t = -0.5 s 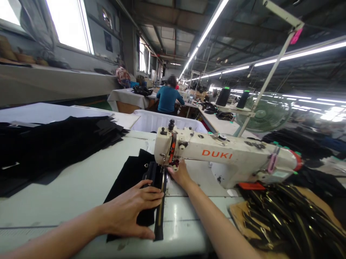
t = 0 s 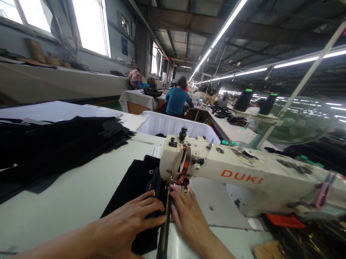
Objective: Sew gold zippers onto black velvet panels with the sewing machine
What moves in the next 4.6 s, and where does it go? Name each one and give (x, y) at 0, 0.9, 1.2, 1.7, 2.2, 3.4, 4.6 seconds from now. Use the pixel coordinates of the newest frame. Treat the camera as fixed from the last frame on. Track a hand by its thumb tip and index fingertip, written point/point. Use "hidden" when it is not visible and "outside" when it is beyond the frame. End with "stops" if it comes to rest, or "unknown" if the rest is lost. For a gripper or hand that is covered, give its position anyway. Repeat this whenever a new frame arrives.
black velvet panel with leather strip and gold ring: (135, 191) (142, 173) (143, 170) (143, 170) (146, 205) (198, 220) outside
gold zipper on black tape: (165, 219) (167, 195) (168, 192) (167, 191) (158, 179) (160, 226) (161, 231)
plain black velvet panel: hidden hidden hidden hidden hidden (122, 219) outside
left hand: outside/(172, 221) (156, 225)/(171, 199) (154, 224)/(170, 193) (155, 219)/(168, 194) (150, 205)/(146, 198) (154, 239)/(146, 258) (118, 212)/(114, 226)
right hand: (174, 205)/(168, 193) (174, 215)/(160, 204) (175, 211)/(164, 196) (177, 210)/(165, 196) (180, 209)/(165, 203) (165, 236)/(158, 223) outside

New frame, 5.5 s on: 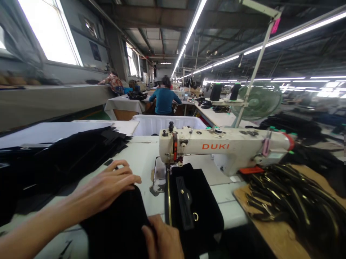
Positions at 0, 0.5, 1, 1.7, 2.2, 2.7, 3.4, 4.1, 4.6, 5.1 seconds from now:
black velvet panel with leather strip and gold ring: (196, 201) hidden hidden (195, 188) (197, 188) (196, 185) (195, 182) (196, 182) stops
gold zipper on black tape: (169, 201) (171, 197) (171, 194) (171, 199) (172, 202) (171, 194) (171, 191) stops
plain black velvet panel: (120, 227) (143, 207) (145, 201) (140, 196) (140, 199) (144, 192) (145, 188) (143, 188) (143, 187) (145, 185)
left hand: (133, 183)/(139, 187) (166, 179)/(171, 177) (166, 202)/(172, 186) (152, 211)/(169, 195) (162, 203)/(169, 194) (164, 198)/(172, 183) (164, 195)/(175, 185) (163, 194)/(174, 183) (162, 193)/(174, 182) (166, 195)/(173, 178)

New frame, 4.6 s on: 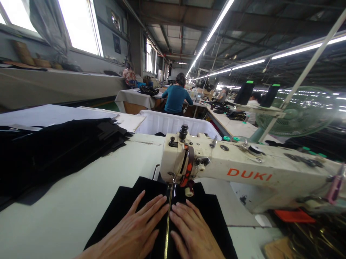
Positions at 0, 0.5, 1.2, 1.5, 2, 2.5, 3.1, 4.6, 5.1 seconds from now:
black velvet panel with leather strip and gold ring: (207, 217) (207, 213) (208, 207) (204, 220) (211, 246) (213, 247) (212, 243) (206, 211) (204, 199)
gold zipper on black tape: (168, 224) (169, 223) (171, 217) (171, 233) (171, 242) (172, 239) (171, 239) (170, 203) (170, 191)
plain black velvet panel: (129, 214) (132, 211) (137, 203) (128, 229) (120, 239) (120, 240) (120, 242) (134, 203) (138, 188)
left hand: (155, 228)/(175, 214) (160, 233)/(174, 207) (162, 221)/(174, 195) (163, 223)/(173, 198) outside outside outside outside/(169, 236) (156, 236)/(172, 208)
right hand: (172, 231)/(168, 214) (176, 223)/(168, 203) (175, 212)/(170, 195) (176, 212)/(170, 195) outside outside outside (170, 226)/(168, 234) (172, 206)/(167, 207)

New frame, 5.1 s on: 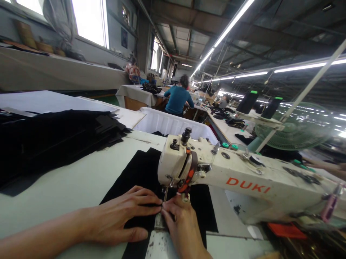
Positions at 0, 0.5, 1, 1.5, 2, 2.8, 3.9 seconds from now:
black velvet panel with leather strip and gold ring: (199, 205) (197, 201) (197, 196) stops
plain black velvet panel: (132, 189) (138, 178) (138, 180) (136, 178) (139, 178) (136, 174) (139, 173)
left hand: (146, 242)/(166, 212) (153, 220)/(168, 202) (153, 212)/(166, 202) (154, 208)/(167, 205) (156, 211)/(167, 202) (160, 197)/(164, 197) (157, 200)/(167, 197)
right hand: (165, 210)/(160, 210) (171, 201)/(171, 192) (173, 185)/(171, 186) (171, 204)/(164, 199) (170, 203)/(164, 196) (168, 195)/(167, 194) (170, 196)/(165, 193)

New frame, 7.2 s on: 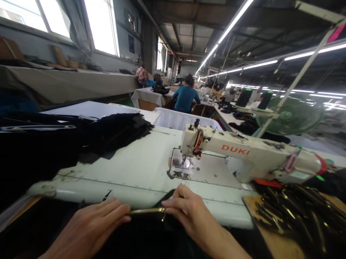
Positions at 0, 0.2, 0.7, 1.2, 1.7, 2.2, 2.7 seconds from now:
black velvet panel with leather strip and gold ring: (157, 236) (150, 239) (163, 239) (163, 241) (168, 229) (163, 232) (166, 228)
gold zipper on black tape: (147, 212) (145, 214) (155, 213) (151, 219) (149, 223) (147, 224) (146, 226)
plain black velvet panel: (127, 241) (125, 247) (145, 250) (147, 251) (149, 250) (147, 250) (154, 241)
left hand: (126, 224)/(128, 218) (134, 223)/(137, 215) (158, 219)/(162, 214) (156, 218)/(156, 217) (154, 219)/(154, 218) (152, 219)/(151, 221) (152, 220)/(150, 225)
right hand: (163, 215)/(158, 215) (162, 213)/(159, 213) (167, 220)/(171, 207) (165, 252)/(164, 222) outside/(168, 217) (171, 208)/(173, 211) (165, 213)/(166, 205)

